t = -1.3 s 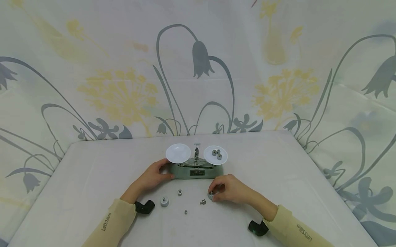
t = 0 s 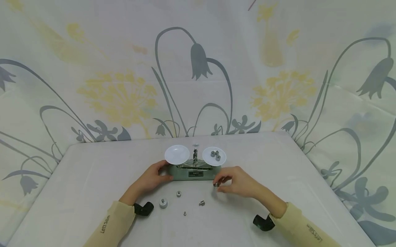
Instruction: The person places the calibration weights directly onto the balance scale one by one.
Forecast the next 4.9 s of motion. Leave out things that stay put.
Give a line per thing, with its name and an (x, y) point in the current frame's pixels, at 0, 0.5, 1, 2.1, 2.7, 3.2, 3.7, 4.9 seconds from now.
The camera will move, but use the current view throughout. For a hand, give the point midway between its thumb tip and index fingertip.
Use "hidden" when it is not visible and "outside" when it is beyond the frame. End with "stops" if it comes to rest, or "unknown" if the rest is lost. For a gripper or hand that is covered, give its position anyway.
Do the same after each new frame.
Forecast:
medium steel calibration weight: (217, 185) (220, 180) (221, 175) (219, 156) (215, 156) (212, 158) stops
right hand: (217, 186) (219, 182) (221, 176) (221, 158) (215, 156) (213, 159) (217, 154) (230, 157)

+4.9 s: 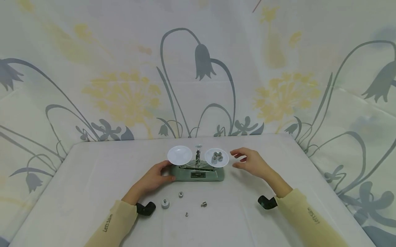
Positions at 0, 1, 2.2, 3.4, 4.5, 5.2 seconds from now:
large steel calibration weight: (165, 204) (165, 204) (165, 204) (165, 203) (166, 204) (162, 192)
right hand: (233, 159) (216, 168) stops

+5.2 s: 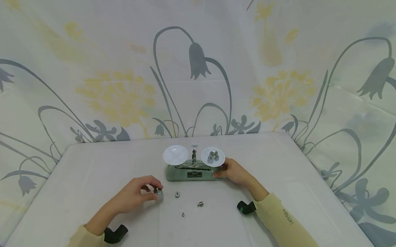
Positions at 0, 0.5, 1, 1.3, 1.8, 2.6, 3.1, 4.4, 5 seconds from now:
large steel calibration weight: (158, 193) (157, 179) (157, 168) (159, 162) (168, 152) (175, 154) stops
left hand: (163, 192) (162, 179) (161, 168) (164, 161) (171, 152) (179, 153) (180, 154) (164, 155) (159, 170)

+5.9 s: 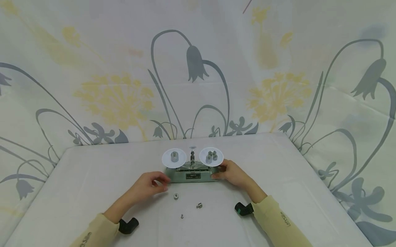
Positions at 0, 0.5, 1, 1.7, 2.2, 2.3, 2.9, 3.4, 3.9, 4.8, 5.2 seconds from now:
small steel calibration weight: (176, 196) (176, 196) (176, 196) (176, 196) (176, 196) (176, 196) (175, 195) (167, 188) (161, 179) (166, 164) (168, 163)
left hand: (171, 185) (177, 188) (178, 190) (181, 196) (180, 197) (180, 197) (178, 194) (170, 188) (165, 179) (169, 164) (172, 164)

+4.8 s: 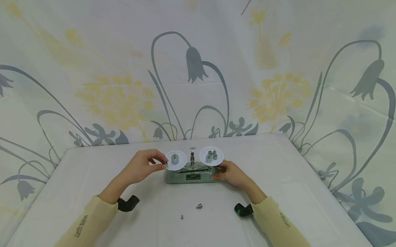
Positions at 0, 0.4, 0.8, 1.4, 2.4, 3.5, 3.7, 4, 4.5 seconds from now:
left hand: (169, 164) (172, 164) (173, 164) (174, 164) (168, 164) (163, 181) (165, 184) (172, 193) (185, 204)

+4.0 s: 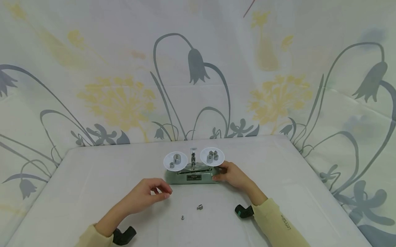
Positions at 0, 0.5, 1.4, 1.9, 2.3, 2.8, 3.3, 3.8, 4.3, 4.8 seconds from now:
tiny steel calibration weight: (183, 218) (183, 218) (183, 219) (182, 219) (182, 220) (183, 220) (182, 216) (179, 208) (176, 199) (172, 191)
left hand: (173, 193) (186, 205) (187, 220) (185, 219) (185, 219) (185, 219) (184, 214) (181, 205) (179, 197) (174, 190)

